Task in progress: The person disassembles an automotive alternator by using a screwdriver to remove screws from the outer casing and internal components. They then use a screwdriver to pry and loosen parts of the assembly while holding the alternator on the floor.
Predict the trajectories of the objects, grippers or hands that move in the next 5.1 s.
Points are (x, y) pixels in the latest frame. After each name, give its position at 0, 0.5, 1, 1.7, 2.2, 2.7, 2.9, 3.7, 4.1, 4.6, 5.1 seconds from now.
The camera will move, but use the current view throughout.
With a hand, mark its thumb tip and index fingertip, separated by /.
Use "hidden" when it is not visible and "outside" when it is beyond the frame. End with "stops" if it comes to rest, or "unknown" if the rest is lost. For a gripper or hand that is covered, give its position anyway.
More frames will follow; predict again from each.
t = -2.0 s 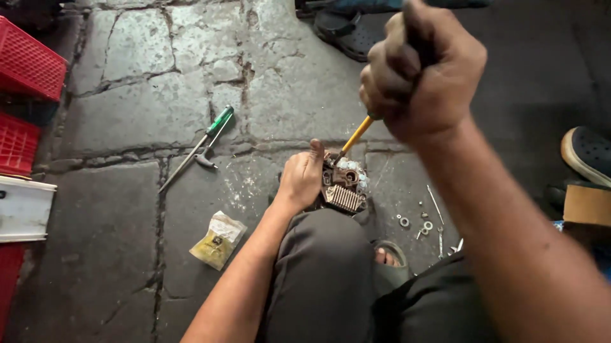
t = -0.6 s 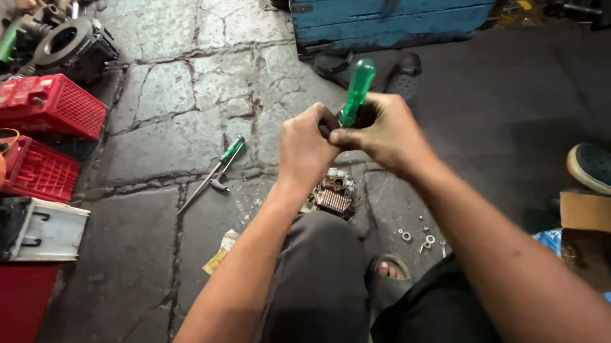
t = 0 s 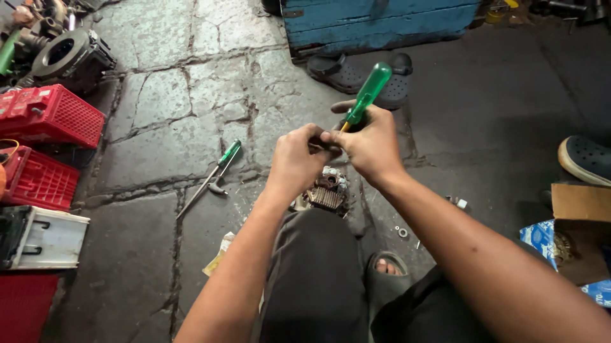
green-handled screwdriver with yellow shaft: (351, 119) (338, 115) (351, 120) (338, 115) (348, 123) (370, 122) (366, 127) (365, 133) (371, 136) (378, 148) (371, 151)
left hand: (329, 150)/(324, 136) (328, 154)/(326, 144) (333, 154)/(328, 144) (330, 152)/(329, 141) (317, 167)/(325, 151) (335, 168)/(340, 155) (342, 170)/(344, 160) (344, 173)/(345, 161) (344, 175)/(346, 166) (330, 170)/(333, 181) (328, 170)/(336, 182)
right hand: (328, 135)/(334, 112) (325, 135)/(329, 130) (327, 138)/(330, 120) (330, 136)/(324, 108) (337, 137)/(331, 98) (357, 133)/(362, 116) (352, 139)/(358, 124) (354, 145)/(356, 129) (352, 148)/(368, 128) (430, 64)/(409, 106) (401, 76)/(407, 112)

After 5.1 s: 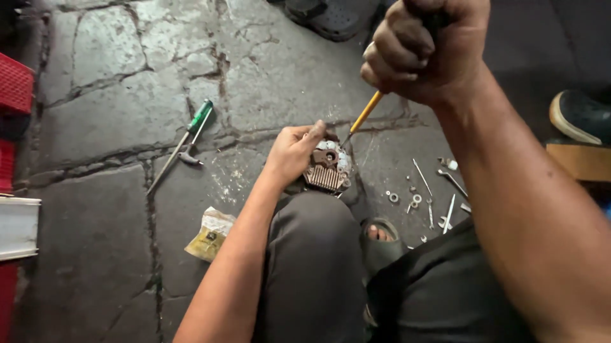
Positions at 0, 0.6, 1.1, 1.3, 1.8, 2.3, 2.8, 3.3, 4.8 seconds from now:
green-handled screwdriver with yellow shaft: (378, 97) (371, 79) (366, 72) (381, 76) (367, 69) (372, 67) (370, 63) (369, 66) (302, 23)
left hand: (323, 125)/(332, 138) (369, 102)/(367, 93) (358, 109)/(362, 94) (360, 107)/(350, 95) (350, 107)/(346, 94) (352, 110)/(348, 99) (352, 108)/(350, 95) (351, 109)/(352, 96) (305, 91)/(308, 85)
right hand: outside/(424, 46) (404, 46)/(391, 4) (370, 75)/(369, 49) (352, 93)/(359, 70) (347, 91)/(354, 73) (351, 86)/(355, 73) (355, 82)/(359, 72) (357, 83)/(356, 69) (346, 126)/(341, 124)

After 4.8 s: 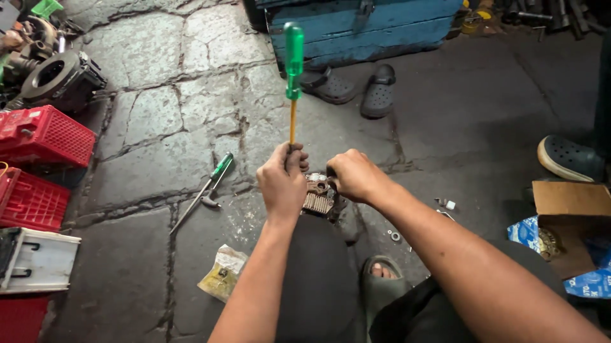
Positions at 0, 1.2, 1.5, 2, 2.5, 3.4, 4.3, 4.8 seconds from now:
green-handled screwdriver with yellow shaft: (293, 99) (314, 96) (301, 96) (284, 92) (275, 95) (279, 96) (280, 97) (296, 95)
left hand: (297, 150)/(300, 145) (294, 154)/(296, 151) (288, 155)/(292, 153) (285, 152)/(289, 152) (280, 153)/(286, 154) (281, 155)/(288, 156) (282, 154)/(291, 156) (287, 155)/(294, 159)
right hand: (336, 177)/(332, 175) (319, 163)/(316, 153) (322, 172)/(322, 167) (296, 171)/(298, 163) (312, 189)/(316, 180) (315, 177)/(322, 169) (319, 193)/(313, 184) (314, 200)/(315, 191)

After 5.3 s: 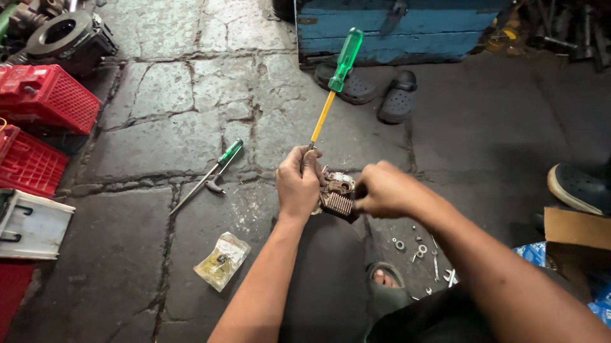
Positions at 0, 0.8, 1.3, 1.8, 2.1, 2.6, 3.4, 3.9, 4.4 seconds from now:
green-handled screwdriver with yellow shaft: (333, 93) (347, 98) (379, 112) (343, 96) (343, 97) (370, 108) (352, 126) (308, 138) (271, 133)
left hand: (314, 150)/(320, 155) (321, 153)/(326, 159) (332, 159)/(335, 160) (312, 149)/(319, 155) (312, 149)/(320, 155) (326, 153)/(332, 158) (324, 170)/(334, 160) (307, 171)/(313, 165) (298, 164)/(301, 160)
right hand: (359, 201)/(361, 197) (372, 183)/(358, 182) (342, 157)/(341, 161) (354, 196)/(353, 196) (356, 202)/(354, 200) (367, 144)/(368, 114) (351, 125)/(375, 55) (454, 165)/(465, 120) (405, 275)/(410, 282)

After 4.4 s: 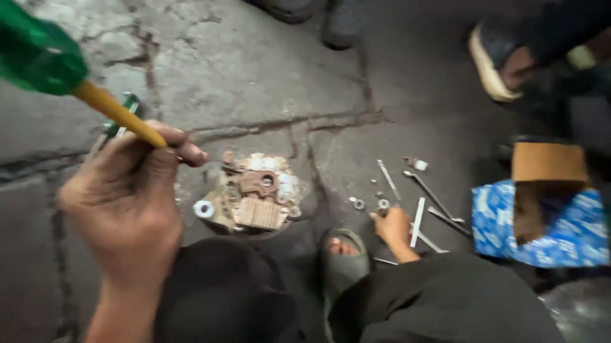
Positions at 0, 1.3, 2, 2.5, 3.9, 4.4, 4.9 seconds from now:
green-handled screwdriver with yellow shaft: (86, 91) (129, 60) (272, 29) (300, 35) (300, 50) (300, 43) (296, 57)
left hand: (175, 144)/(179, 134) (169, 133)/(177, 116) (245, 120)/(255, 105) (270, 111)/(278, 97) (270, 123)/(276, 109) (266, 120)/(275, 111) (278, 125)/(272, 105)
right hand: (374, 215)/(380, 220) (305, 171)/(301, 159) unknown

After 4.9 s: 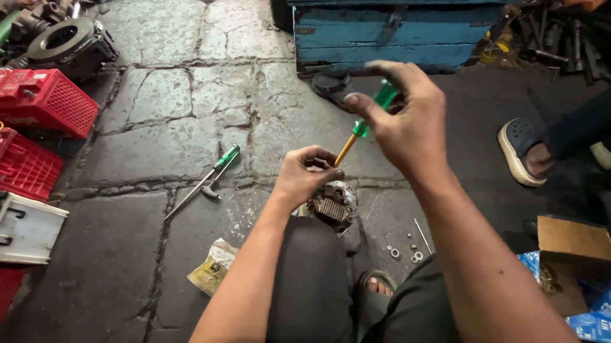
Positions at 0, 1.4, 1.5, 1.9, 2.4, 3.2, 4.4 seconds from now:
left hand: (339, 171)/(336, 160) (343, 168)/(335, 155) (342, 165)/(336, 154) (343, 159)/(338, 144) (343, 162)/(340, 140) (340, 159)/(344, 148) (344, 159)/(340, 147)
right hand: (357, 107)/(369, 64) (355, 109)/(360, 71) (353, 109)/(360, 67) (348, 115)/(358, 68) (353, 115)/(360, 72) (340, 136)/(349, 107) (347, 124)/(369, 84)

